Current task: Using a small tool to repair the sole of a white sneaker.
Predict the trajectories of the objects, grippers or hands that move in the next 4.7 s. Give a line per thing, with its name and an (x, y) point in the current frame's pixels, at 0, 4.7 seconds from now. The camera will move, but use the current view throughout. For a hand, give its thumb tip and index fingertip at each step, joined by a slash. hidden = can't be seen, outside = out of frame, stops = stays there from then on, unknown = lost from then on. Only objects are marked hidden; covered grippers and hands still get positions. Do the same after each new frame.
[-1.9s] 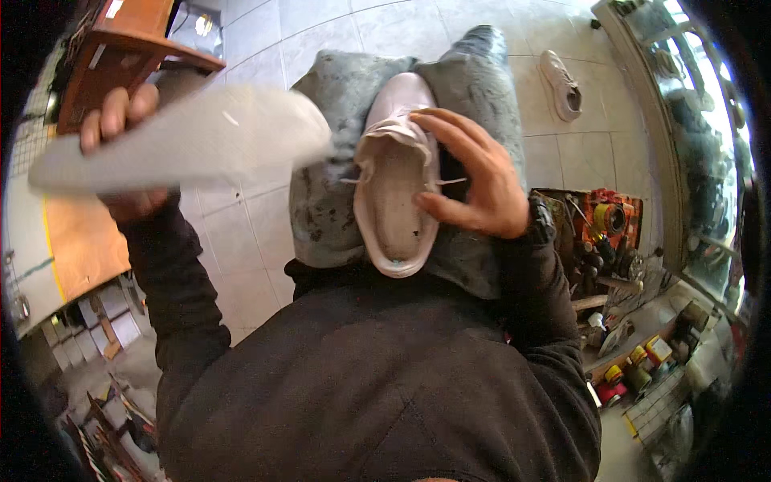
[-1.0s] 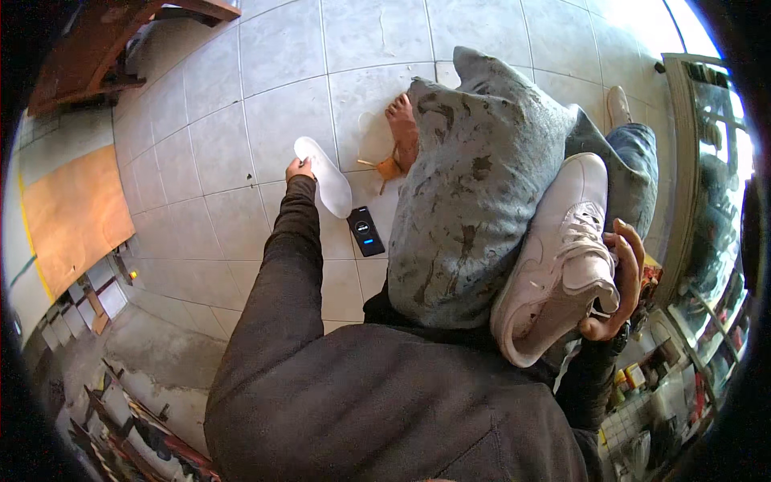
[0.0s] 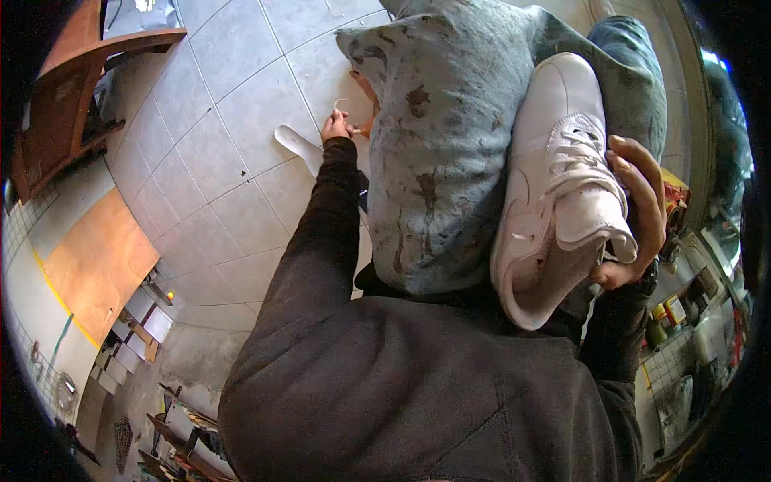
white sneaker with ridged tan sole: (557, 193) (569, 238)

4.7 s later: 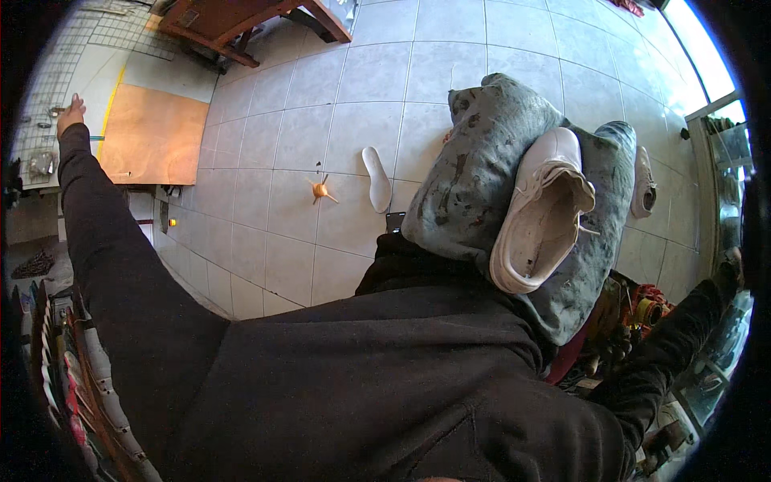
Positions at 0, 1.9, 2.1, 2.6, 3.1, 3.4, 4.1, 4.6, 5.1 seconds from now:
white sneaker with ridged tan sole: (542, 211) (542, 211) (542, 211) (544, 214) (566, 159) (511, 163) (536, 205) (558, 184) (559, 173)
length of tan thread: hidden hidden (578, 198) (521, 253) hidden hidden hidden hidden hidden
stitching awl: hidden hidden hidden hidden hidden hidden (606, 410) (593, 190) (586, 188)
left hand: (77, 94)/(81, 96) (574, 111)/(567, 123) (520, 157)/(490, 183) (455, 226)/(474, 218) (535, 112)/(540, 98) (508, 76)/(518, 95) (528, 141)/(538, 148) (528, 168)/(537, 155) (527, 174)/(534, 155)

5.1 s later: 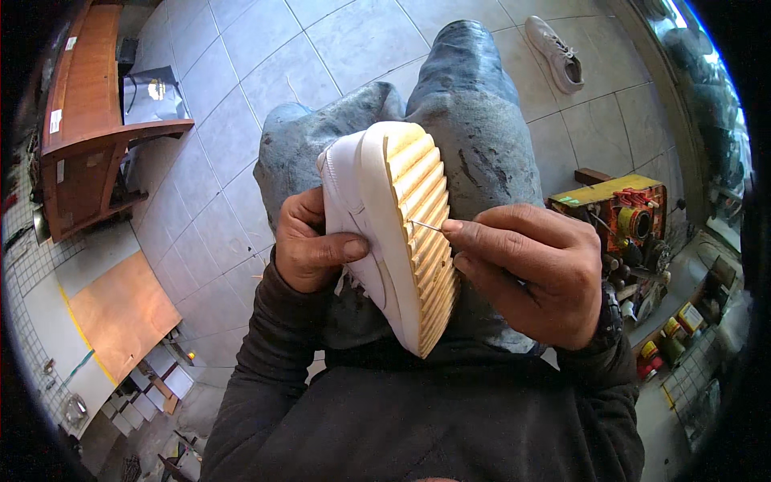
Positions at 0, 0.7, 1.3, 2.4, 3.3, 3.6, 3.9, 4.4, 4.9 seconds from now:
white sneaker with ridged tan sole: (389, 233) (387, 257) (391, 241) (382, 243) (404, 261) (411, 258) (418, 260) (409, 262) (401, 263)
stitching awl: (438, 229) (438, 231) (435, 214) (416, 217) hidden hidden hidden hidden (568, 157)
left hand: (358, 250)/(366, 193) (366, 255)/(369, 207) (391, 257)/(399, 225) (392, 257)/(402, 213) (381, 278)/(396, 179) (388, 267)/(405, 213) (402, 255)/(414, 235) (399, 251)/(407, 226) (391, 248)/(384, 226)
right hand: (471, 257)/(451, 226) (483, 246)/(458, 227) (482, 224)/(458, 220) (421, 230)/(427, 215) (451, 215)/(468, 202) (457, 223)/(469, 209) (476, 232)/(474, 205) (465, 226)/(512, 202) (560, 162)/(598, 175)

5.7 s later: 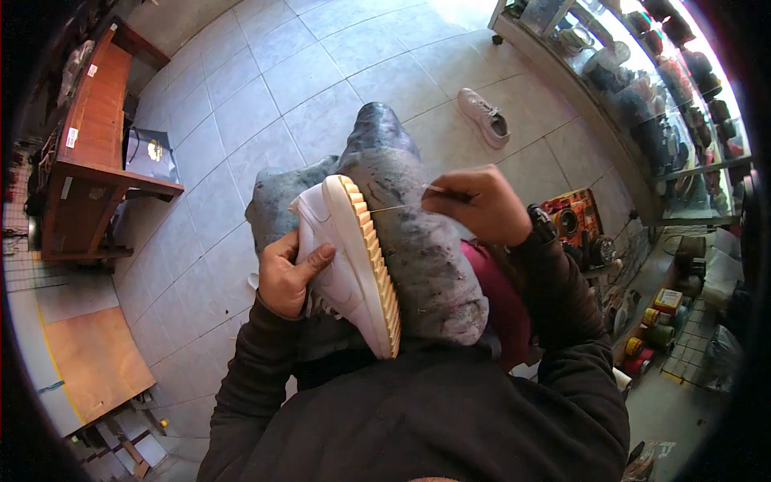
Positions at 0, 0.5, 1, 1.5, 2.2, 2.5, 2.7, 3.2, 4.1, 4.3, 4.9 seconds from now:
white sneaker with ridged tan sole: (349, 261) (354, 259) (351, 264) (332, 272) (349, 270) (354, 266) (357, 268) (363, 269) (356, 270) stops
length of tan thread: (388, 208) (501, 143) (421, 201) (402, 213) (379, 220) hidden hidden hidden hidden hidden (397, 215)
stitching awl: (436, 189) (415, 205) (391, 222) (365, 240) (379, 228) (368, 225) (369, 227) (384, 229) (388, 231) (395, 230) (408, 198)
left hand: (331, 247)/(331, 232) (329, 247)/(331, 233) (327, 253)/(330, 231) (311, 262)/(315, 234) (335, 260)/(334, 233) (341, 259)/(342, 233) (342, 261)/(344, 236) (307, 260)/(305, 259) (327, 266)/(340, 250) (330, 266)/(344, 247) (319, 242)/(324, 236)
right hand: (430, 205)/(433, 198) (620, 92)/(626, 92) (585, 90)/(589, 77) (381, 262)/(374, 239) (406, 223)/(393, 217) (385, 222)/(381, 215) (376, 229)/(378, 220) (396, 231)/(393, 220) (404, 239)/(407, 222) (400, 245)/(413, 227) (392, 241)/(441, 206)

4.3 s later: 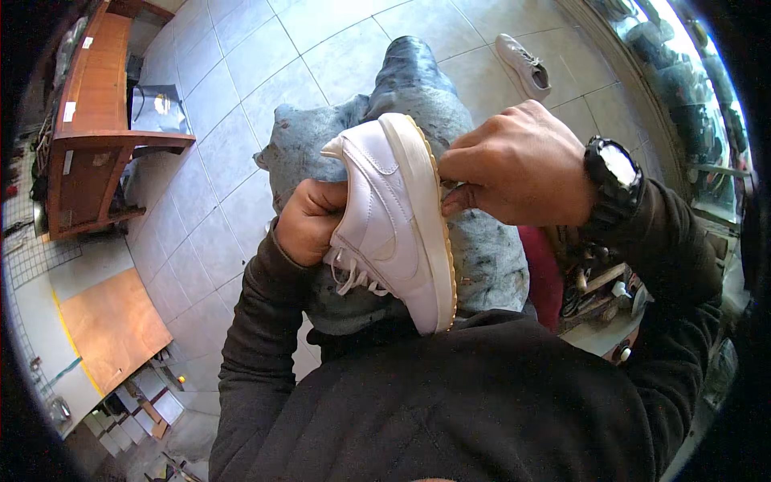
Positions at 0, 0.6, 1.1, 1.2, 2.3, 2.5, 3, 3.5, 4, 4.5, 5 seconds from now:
white sneaker with ridged tan sole: (394, 221) (389, 219) (380, 219) (377, 219) (364, 219) (363, 223) (365, 221) (365, 221) (364, 220) (377, 218) (376, 223)
length of tan thread: hidden (447, 165) (476, 153) (489, 131) (451, 134) (442, 139) (432, 156) (440, 156) (441, 157) (421, 183) hidden
stitching awl: (447, 183) (463, 147) hidden hidden (439, 206) (434, 209) (432, 201) (431, 194) (415, 201) (418, 199) hidden
left hand: (365, 222)/(382, 199) (351, 192)/(357, 185) (336, 191)/(341, 189) (330, 193)/(333, 192) (205, 195)/(219, 229) (217, 201)/(230, 229) (228, 219)/(229, 193) (239, 213)/(255, 226) (324, 228)/(325, 194) (376, 240)/(378, 198) (377, 238)/(380, 190)
right hand: (452, 202)/(467, 181) (444, 196)/(498, 159) (593, 80)/(566, 106) (663, 57)/(644, 69) (394, 199)/(412, 167) (390, 208)/(406, 182) (568, 135)/(580, 94) (454, 218)/(445, 189) (441, 218)/(431, 200) (447, 189)/(437, 184) (425, 198)/(423, 188)

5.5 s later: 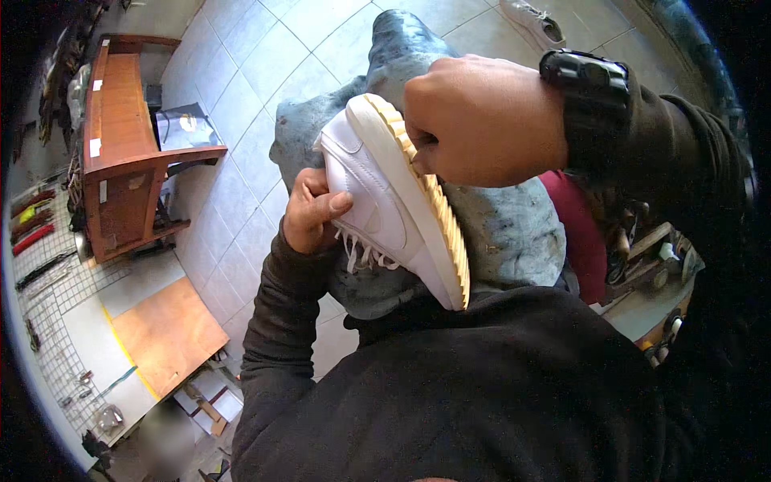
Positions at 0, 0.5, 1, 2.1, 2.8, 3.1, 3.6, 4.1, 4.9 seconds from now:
white sneaker with ridged tan sole: (395, 201) (399, 196) (393, 200) (387, 193) (386, 189) (378, 205) (383, 198) (390, 195) (398, 192)
length of tan thread: hidden hidden (428, 137) (287, 199) (409, 148) (452, 134) (455, 128) (446, 141) hidden
stitching awl: hidden hidden (437, 128) (423, 149) (437, 165) (444, 171) (433, 183) (435, 170) (426, 171)
left hand: (344, 200)/(370, 184) (373, 215)/(380, 204) (367, 219)/(366, 195) (233, 188)/(262, 181) (259, 206)/(267, 202) (310, 209)/(316, 185) (330, 213)/(318, 157) (387, 218)/(386, 161) (394, 221)/(395, 163)
right hand: (434, 151)/(442, 139) (447, 155)/(455, 145) (431, 176)/(478, 119) (422, 172)/(413, 100) (431, 147)/(425, 92) (467, 192)/(450, 151) (455, 202)/(445, 181) (471, 164)/(456, 156) (439, 170)/(437, 160)

